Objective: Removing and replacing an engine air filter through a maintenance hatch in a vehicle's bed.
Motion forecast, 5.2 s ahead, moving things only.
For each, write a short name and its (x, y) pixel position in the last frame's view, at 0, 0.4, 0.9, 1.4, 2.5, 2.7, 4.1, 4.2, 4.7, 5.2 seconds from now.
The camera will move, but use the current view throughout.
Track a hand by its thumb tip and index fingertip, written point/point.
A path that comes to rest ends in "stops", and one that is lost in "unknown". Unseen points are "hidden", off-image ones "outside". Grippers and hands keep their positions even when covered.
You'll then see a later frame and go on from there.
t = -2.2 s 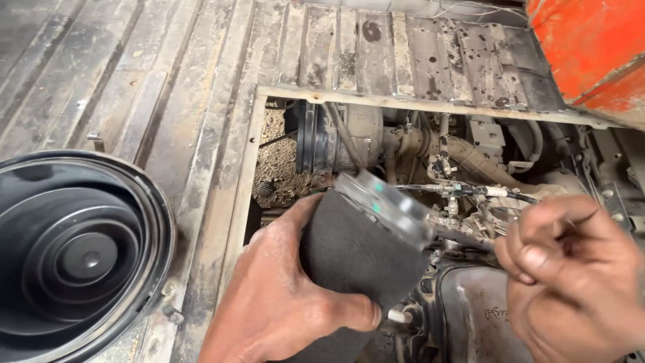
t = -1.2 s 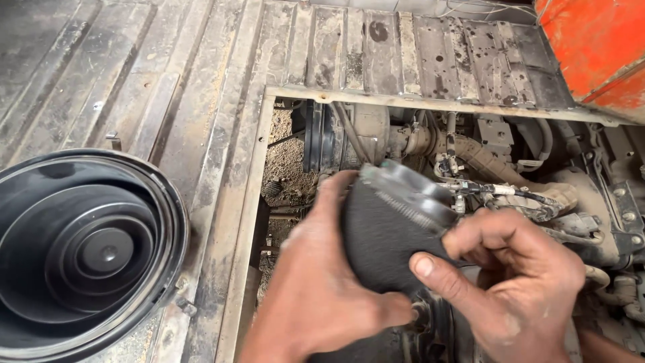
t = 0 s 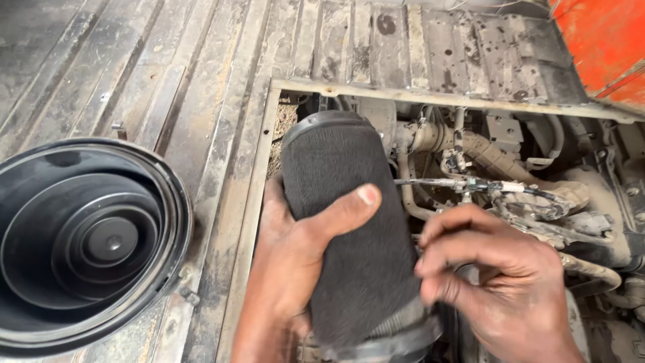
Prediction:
cylindrical air filter with black foam sleeve: (355, 240) (352, 252) (344, 255) (342, 250) (295, 165) (254, 149) (259, 154) (315, 169) (359, 197) (346, 192)
left hand: (364, 191)/(293, 183) (364, 192)/(300, 188) (371, 212)/(297, 194) (368, 205)/(258, 202) (368, 169)/(180, 175) (351, 168)/(138, 173) (316, 181)/(157, 132) (297, 159)/(243, 114) (332, 154)/(302, 153) (316, 141)/(283, 153)
right hand: (419, 280)/(425, 256) (421, 287)/(423, 263) (395, 315)/(390, 291) (412, 260)/(417, 263) (400, 265)/(398, 255) (440, 233)/(438, 229) (493, 182)/(484, 173) (476, 210)/(467, 172) (441, 229)/(447, 204) (443, 196)/(444, 188)

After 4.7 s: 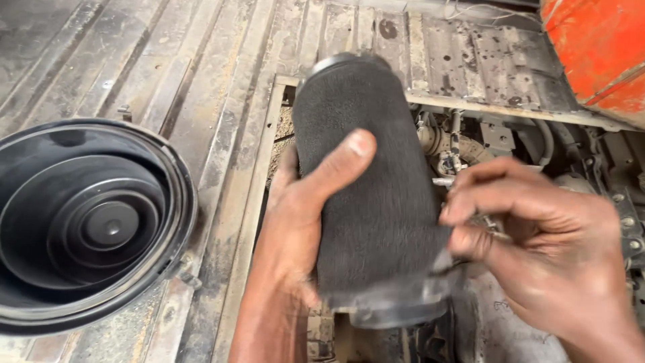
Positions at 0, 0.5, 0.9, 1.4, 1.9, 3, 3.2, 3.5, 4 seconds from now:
cylindrical air filter with black foam sleeve: (371, 192) (357, 186) (351, 186) (339, 163) (476, 182) (379, 196) (388, 208) (385, 201) (391, 200)
left hand: (352, 144)/(311, 148) (334, 133)/(292, 148) (326, 136)/(301, 143) (307, 134)/(253, 144) (408, 168)/(358, 141) (333, 124)/(377, 140) (346, 133)/(385, 146) (341, 130)/(372, 141) (339, 134)/(346, 147)
right hand: (452, 224)/(457, 201) (453, 193)/(454, 186) (519, 226)/(512, 184) (474, 255)/(499, 144) (563, 200)/(529, 113) (467, 209)/(473, 197) (484, 223)/(467, 198) (500, 217)/(482, 192) (503, 187)/(476, 168)

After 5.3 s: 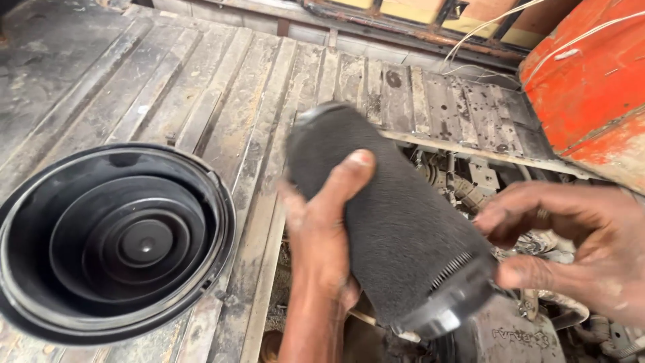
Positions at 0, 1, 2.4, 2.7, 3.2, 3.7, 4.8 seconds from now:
cylindrical air filter with black foam sleeve: (391, 220) (392, 242) (375, 220) (375, 215) (398, 215) (418, 224) (408, 256)
left hand: (364, 169)/(299, 171) (404, 194)/(326, 168) (363, 164)/(272, 192) (360, 166)/(281, 178) (339, 161)/(294, 148) (358, 164)/(309, 148) (415, 195)/(338, 160)
right hand: (501, 262)/(491, 221) (478, 322)/(433, 285) (462, 228)/(434, 204) (485, 280)/(458, 257) (469, 233)/(444, 173) (412, 261)/(431, 157) (436, 240)/(405, 242)

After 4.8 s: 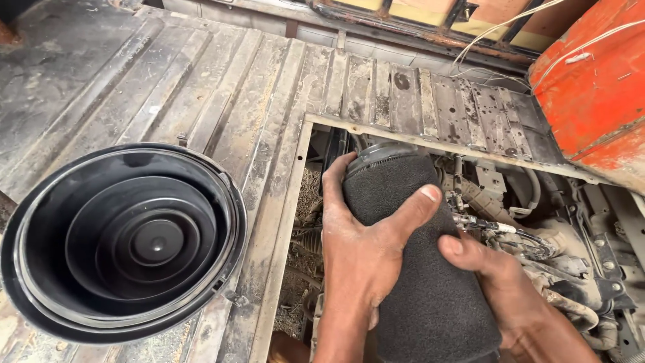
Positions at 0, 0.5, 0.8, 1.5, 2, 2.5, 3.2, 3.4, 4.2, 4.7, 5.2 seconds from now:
cylindrical air filter with black foam sleeve: (421, 257) (429, 262) (427, 248) (422, 235) (411, 227) (415, 229) (452, 232) (392, 202) (335, 195) (320, 195) (317, 157)
left hand: (432, 197)/(354, 161) (352, 160)/(332, 189) (453, 217)/(367, 170) (438, 218)/(372, 158) (444, 234)/(370, 159) (446, 241)/(379, 155) (423, 199)/(353, 190) (378, 178)/(313, 197) (300, 211)/(304, 229) (329, 189)/(299, 241) (325, 149)/(331, 171)
right hand: (450, 242)/(416, 244) (468, 314)/(456, 217) (501, 250)/(482, 231) (411, 209)/(406, 181) (413, 201)/(416, 189) (436, 169)/(436, 166) (482, 161)/(457, 139) (463, 114)/(476, 110) (451, 119)/(453, 111) stops

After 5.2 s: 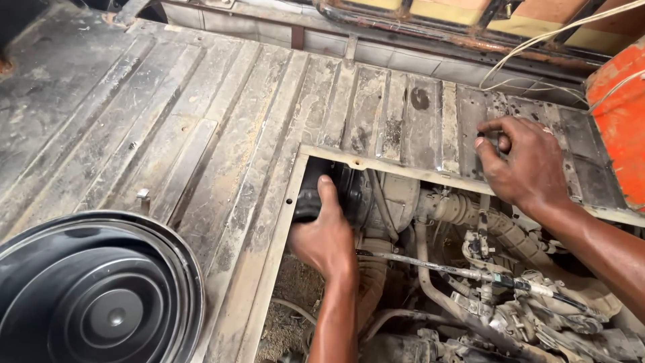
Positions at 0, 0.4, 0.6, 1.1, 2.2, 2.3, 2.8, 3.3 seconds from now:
cylindrical air filter with black foam sleeve: (314, 192) (313, 174) (326, 180) (321, 185) (317, 179) (318, 177) (316, 182) (319, 183)
left hand: (323, 182)/(331, 207) (308, 184)/(308, 186) (310, 181)/(305, 181) (290, 192)/(289, 191) (286, 193)/(296, 190) (288, 197)/(296, 192) (290, 179)/(297, 178) (285, 175)/(288, 174)
right hand: (482, 147)/(483, 135) (479, 146)/(482, 134) (480, 143)/(482, 131) (479, 146)/(479, 135) (486, 140)/(487, 128) (486, 139)/(488, 127) (489, 137)/(490, 129) (494, 135)/(495, 117)

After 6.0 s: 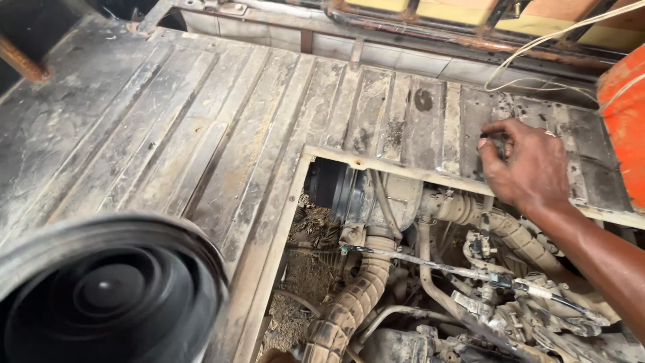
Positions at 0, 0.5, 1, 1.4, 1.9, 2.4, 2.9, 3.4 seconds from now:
round black air filter housing cover: hidden hidden hidden (345, 243) (332, 207) (330, 202) (333, 207) (324, 189)
right hand: (485, 145)/(487, 131) (480, 145)/(482, 131) (482, 143)/(485, 128) (482, 144)/(484, 129) (485, 146)/(487, 135) (489, 139)/(488, 137) (492, 147)/(492, 143) (485, 145)/(487, 140)

